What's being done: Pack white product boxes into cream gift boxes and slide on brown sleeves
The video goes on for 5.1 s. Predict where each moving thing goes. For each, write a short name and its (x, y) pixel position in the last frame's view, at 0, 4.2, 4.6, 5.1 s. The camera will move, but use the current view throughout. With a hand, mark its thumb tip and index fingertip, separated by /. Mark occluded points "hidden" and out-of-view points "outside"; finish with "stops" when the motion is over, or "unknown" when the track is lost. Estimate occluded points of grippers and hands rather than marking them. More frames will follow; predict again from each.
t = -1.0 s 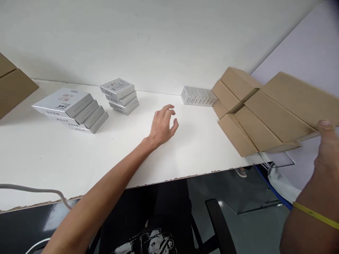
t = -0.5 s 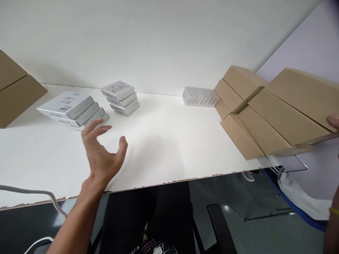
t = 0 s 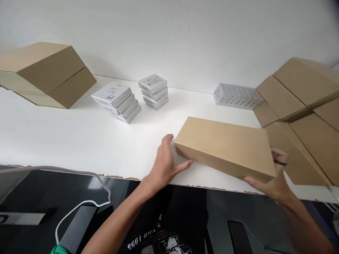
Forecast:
brown gift box with cream interior: (225, 147) (219, 135) (215, 131) (211, 137)
white product box: (111, 94) hidden (208, 139) (197, 137)
right hand: (240, 174)/(264, 153) (240, 147)/(242, 153) stops

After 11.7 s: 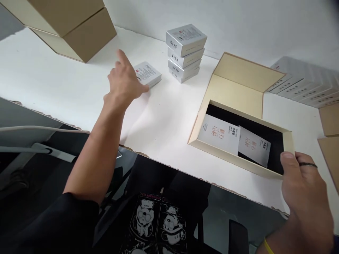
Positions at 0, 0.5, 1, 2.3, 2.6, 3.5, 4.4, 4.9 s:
brown gift box with cream interior: (239, 127) (245, 120) (245, 120) (245, 120) (245, 120) (245, 120) (246, 128) (252, 135)
white product box: (147, 75) (172, 113) (171, 100) (216, 125) (257, 140) (264, 154) (278, 153) (278, 153)
left hand: (150, 89)/(132, 58) (168, 126)/(169, 107) (177, 120)/(166, 93) (225, 182)/(217, 108) (241, 165)/(243, 139) (235, 161)/(246, 146) (235, 212)/(226, 211) (179, 236)/(182, 211)
right hand: (283, 152)/(280, 157) (281, 158)/(282, 142) (239, 164)/(232, 141) (206, 139)/(196, 129) (240, 159)/(230, 139) (244, 167)/(253, 160) (261, 76)/(263, 69) unknown

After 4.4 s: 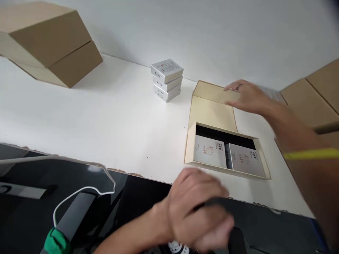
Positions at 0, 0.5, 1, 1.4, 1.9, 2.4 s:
brown gift box with cream interior: (225, 138) (229, 144) (236, 154) (236, 154) (230, 151) (233, 153)
left hand: (223, 214)/(217, 215) (182, 244)/(182, 222) (199, 177)/(201, 135) (200, 181)/(205, 143) (185, 170)/(183, 157) (196, 178)/(203, 132)

